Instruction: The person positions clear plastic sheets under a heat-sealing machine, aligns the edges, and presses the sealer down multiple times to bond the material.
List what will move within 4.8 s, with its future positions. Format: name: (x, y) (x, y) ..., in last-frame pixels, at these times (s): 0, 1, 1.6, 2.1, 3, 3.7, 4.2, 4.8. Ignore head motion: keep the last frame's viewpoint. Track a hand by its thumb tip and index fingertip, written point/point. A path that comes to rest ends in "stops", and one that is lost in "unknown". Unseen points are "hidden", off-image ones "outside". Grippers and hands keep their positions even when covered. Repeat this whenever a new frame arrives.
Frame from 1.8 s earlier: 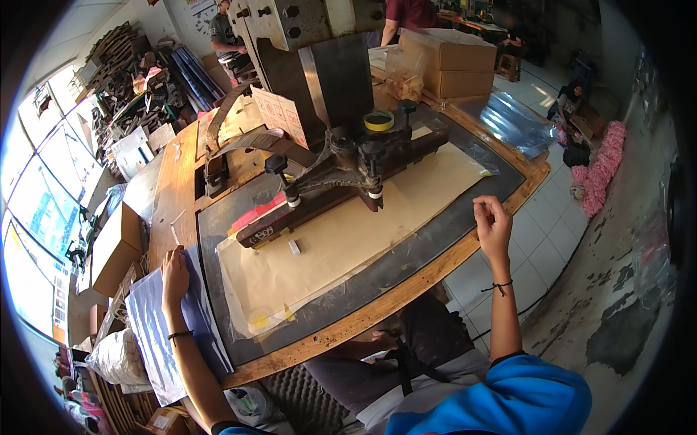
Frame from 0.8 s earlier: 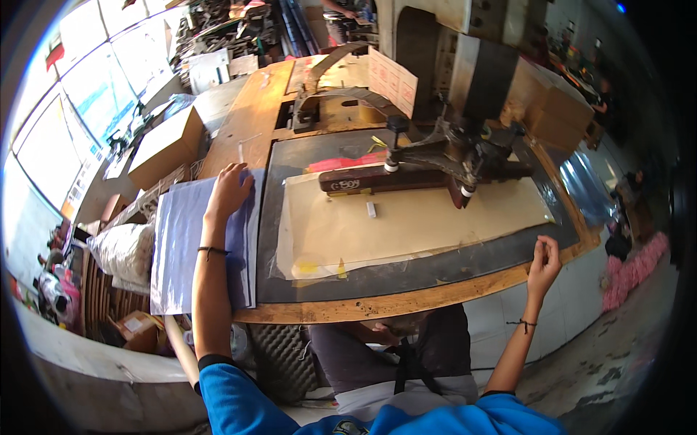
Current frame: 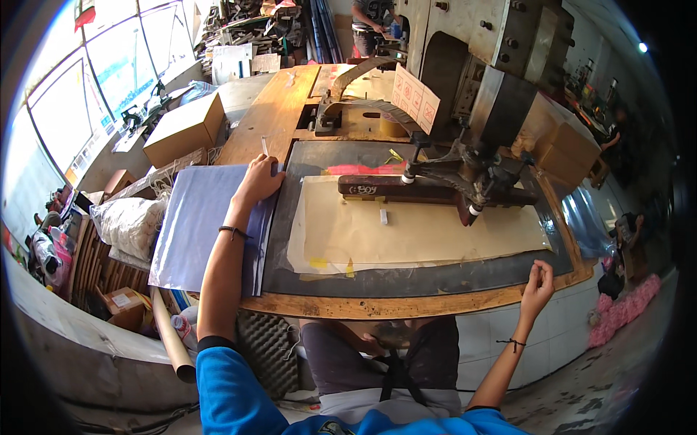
left hand: (282, 174)/(276, 162) (261, 173)/(258, 165) (268, 169)/(265, 160) stops
right hand: (536, 265)/(535, 262) (534, 266)/(533, 264) (532, 266)/(532, 264) (531, 265)/(531, 264) (533, 266)/(533, 264) (424, 289)/(415, 284) (327, 339)/(327, 332) (325, 339)/(325, 333)

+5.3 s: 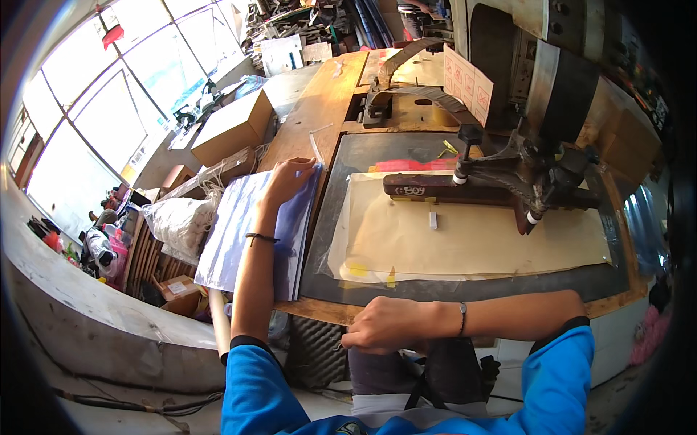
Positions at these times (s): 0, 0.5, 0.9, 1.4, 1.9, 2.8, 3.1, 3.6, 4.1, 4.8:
clear plastic sheet: (246, 232) (246, 232) (246, 232) (246, 232) (246, 232) (246, 232) (246, 232) (254, 240) stops
left hand: (314, 171)/(314, 164) (258, 172)/(251, 163) (249, 173)/(225, 184) (247, 172)/(228, 181) (244, 178)/(223, 182) (252, 170)/(243, 175) (253, 169)/(254, 169) (249, 172)/(255, 169) (283, 172)/(279, 169) (287, 173)/(294, 166)
right hand: (362, 344)/(363, 339) (363, 344)/(364, 341) (360, 339)/(357, 336) (364, 340)/(360, 338) (432, 414)/(431, 406) (472, 431)/(466, 425) (367, 374)/(372, 369) (393, 377)/(391, 366) stops

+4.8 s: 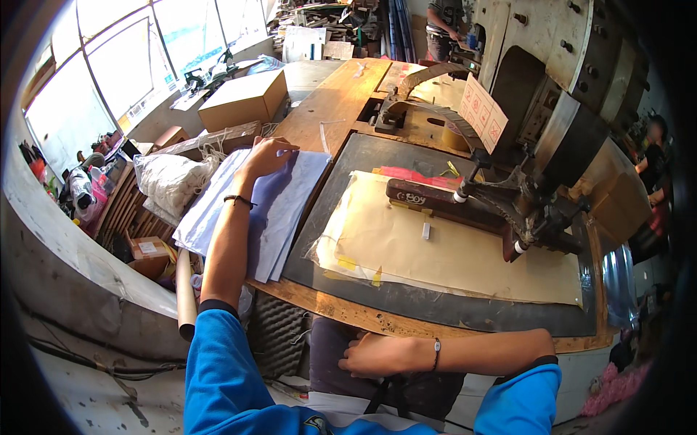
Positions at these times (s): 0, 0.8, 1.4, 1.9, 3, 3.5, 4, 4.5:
clear plastic sheet: (255, 211) (255, 212) (263, 202) (150, 195) (457, 344) (461, 323) (455, 322) (456, 310)
left hand: (289, 156)/(296, 151) (322, 165)/(319, 160) (256, 124)/(260, 128) (60, 123)/(95, 114) (445, 331)/(461, 287) (451, 304)/(454, 248) (450, 289)/(446, 237) (451, 276)/(437, 229)
right hand: (355, 375)/(356, 364) (355, 376)/(356, 365) (356, 374)/(358, 362) (343, 373)/(340, 369) (536, 313)/(552, 290) (504, 298)/(509, 267) (536, 284)/(541, 264) (526, 288)/(531, 259)

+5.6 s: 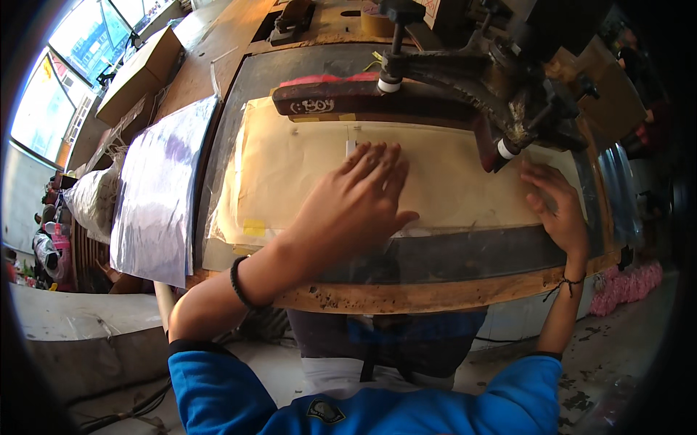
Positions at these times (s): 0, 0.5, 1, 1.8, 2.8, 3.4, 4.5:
left hand: (413, 217)/(402, 164) (399, 262)/(392, 201) (373, 258)/(370, 216) (373, 255)/(371, 216) (372, 256)/(372, 220) (369, 254)/(371, 218) (342, 253)/(353, 220)
right hand: (528, 197)/(526, 176) (534, 203)/(531, 189) (537, 221)/(537, 194) (537, 213)/(535, 190) (540, 211)/(537, 188) (539, 210)/(535, 188) (552, 223)/(551, 203)

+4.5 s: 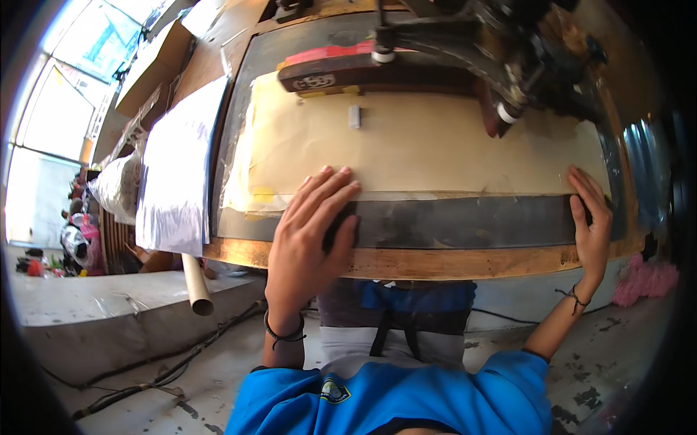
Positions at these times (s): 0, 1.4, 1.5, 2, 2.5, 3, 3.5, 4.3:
clear plastic sheet: (433, 207) (455, 193) (455, 191) (452, 193) (448, 185) (454, 188) (452, 179) (457, 186)
left hand: (347, 218)/(356, 184) (351, 215)/(351, 194) (351, 214)/(351, 193) (340, 210)/(343, 194) unknown

